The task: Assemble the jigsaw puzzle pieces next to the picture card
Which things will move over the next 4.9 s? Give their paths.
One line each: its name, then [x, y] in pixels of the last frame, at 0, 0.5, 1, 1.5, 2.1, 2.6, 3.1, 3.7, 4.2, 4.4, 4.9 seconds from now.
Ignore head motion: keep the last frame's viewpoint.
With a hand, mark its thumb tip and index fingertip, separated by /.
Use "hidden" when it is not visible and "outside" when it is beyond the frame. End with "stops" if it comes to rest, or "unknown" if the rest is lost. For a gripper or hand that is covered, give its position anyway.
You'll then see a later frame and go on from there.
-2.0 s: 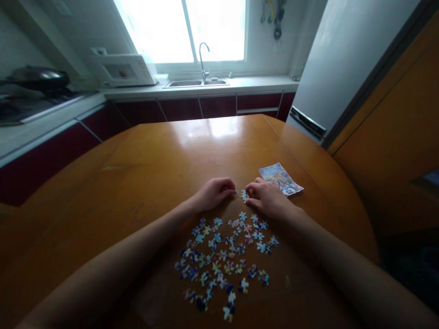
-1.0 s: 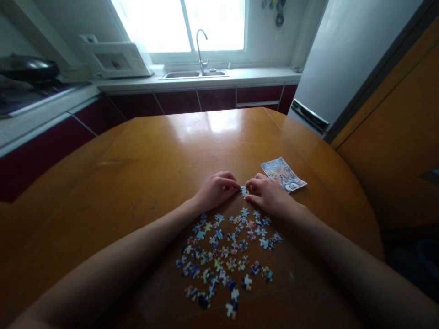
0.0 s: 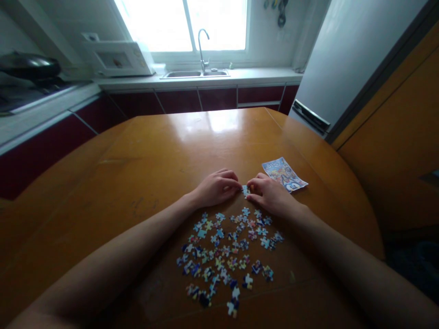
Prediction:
blue puzzle piece: [267, 220] [267, 220] [267, 220] [267, 220] [267, 220] [265, 220] [265, 211] [264, 211] [259, 200] [261, 188] [266, 195]
left hand: [238, 189]/[243, 191] [239, 186]/[242, 186] [239, 191]/[250, 188] [238, 189]/[248, 186] [236, 186]/[247, 181] [233, 183]/[244, 178] [234, 183]/[243, 178] [235, 184]/[244, 179] [235, 183]/[244, 179] [236, 183]/[244, 179] [237, 183]/[244, 183]
right hand: [247, 196]/[248, 191] [250, 191]/[251, 189] [250, 191]/[251, 189] [253, 186]/[250, 188] [263, 192]/[262, 194] [274, 223]/[272, 219] [278, 211]/[273, 214] [273, 211]/[268, 211] [265, 202]/[263, 204] [263, 190]/[259, 190] [270, 193]/[263, 195]

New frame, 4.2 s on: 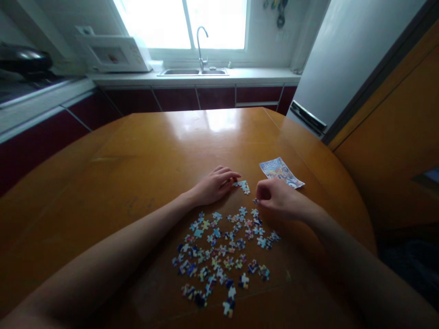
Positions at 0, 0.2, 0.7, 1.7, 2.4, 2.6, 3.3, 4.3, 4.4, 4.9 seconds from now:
blue puzzle piece: [257, 200] [259, 188] [263, 195] hidden hidden hidden [266, 214] stops
pale blue puzzle piece: [259, 230] [259, 230] [259, 230] [259, 230] [258, 230] [258, 230] [250, 200] [242, 184] stops
left hand: [233, 183]/[241, 179] [233, 182]/[241, 179] [234, 182]/[241, 183] [233, 183]/[240, 179] [233, 183]/[241, 179] [233, 182]/[241, 180] [235, 185]/[236, 187] [238, 191]/[241, 186] stops
right hand: [262, 202]/[260, 204] [260, 189]/[256, 190] [267, 193]/[261, 194] [271, 230]/[272, 235] [267, 222]/[267, 229] [264, 223]/[264, 229] [259, 202]/[254, 205] [243, 183]/[242, 185] stops

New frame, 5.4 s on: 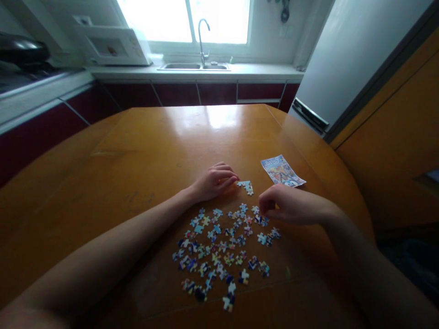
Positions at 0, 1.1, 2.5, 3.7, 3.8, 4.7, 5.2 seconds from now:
light blue puzzle piece: [217, 213] [217, 213] [217, 213] [216, 214] [216, 214] [241, 179] [237, 180]
right hand: [272, 215]/[266, 221] [261, 203]/[259, 207] [222, 214]/[221, 214] [223, 213]/[220, 213] [223, 213]/[220, 213] [244, 177]/[241, 180] [254, 172]/[252, 176]

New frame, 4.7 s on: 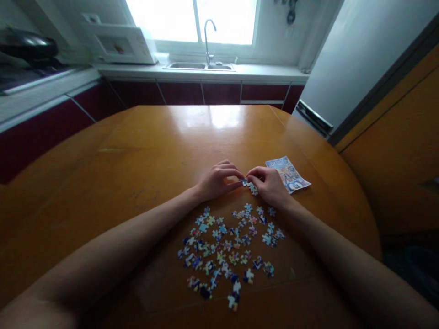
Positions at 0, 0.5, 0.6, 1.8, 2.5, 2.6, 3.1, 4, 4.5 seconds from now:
light blue puzzle piece: [246, 179] [242, 180] [238, 182] [232, 185] stops
left hand: [244, 185]/[245, 181] [240, 182]/[239, 182] [237, 184]/[236, 183] [233, 187]/[233, 185] [232, 172]/[230, 180] stops
right hand: [249, 177]/[246, 180] [260, 172]/[257, 177] [259, 173]/[257, 178] [250, 184]/[247, 187] [261, 174]/[256, 174] [262, 174]/[257, 174] [265, 187]/[262, 191] [263, 195]/[262, 198] [274, 238]/[266, 240]

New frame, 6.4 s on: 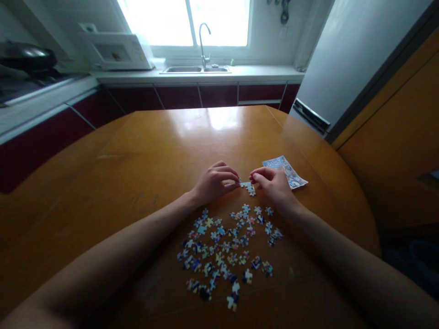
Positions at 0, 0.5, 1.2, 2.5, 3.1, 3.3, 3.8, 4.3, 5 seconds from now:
left hand: [241, 185]/[240, 186] [240, 189]/[240, 190] [239, 189]/[241, 191] [239, 188]/[240, 184] [238, 193]/[241, 194] [238, 193]/[241, 193] [237, 190]/[242, 192] [237, 189]/[242, 190] [226, 175]/[224, 177]
right hand: [253, 175]/[250, 177] [253, 177]/[250, 179] [250, 183]/[246, 183] stops

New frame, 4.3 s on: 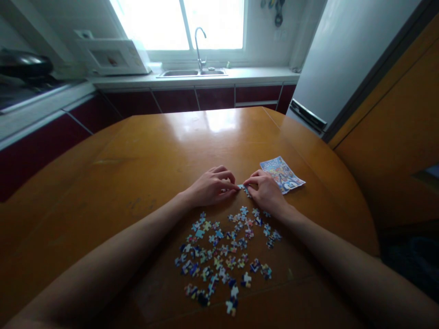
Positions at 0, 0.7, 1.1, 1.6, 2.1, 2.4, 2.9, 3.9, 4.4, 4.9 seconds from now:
left hand: [235, 192]/[240, 192] [224, 177]/[222, 179] [227, 192]/[227, 190] [229, 189]/[227, 189] [231, 186]/[229, 189] [231, 187]/[229, 189] [231, 187]/[230, 189] [229, 186]/[237, 187] [217, 172]/[227, 171] [221, 175]/[229, 176]
right hand: [247, 185]/[243, 187] [247, 186]/[243, 187] [249, 186]/[244, 187] [248, 185]/[244, 187] [248, 186]/[244, 187] [249, 186]/[244, 187] [249, 185]/[244, 187] [247, 188]/[240, 184] [230, 208]/[234, 186] [227, 213]/[233, 189]

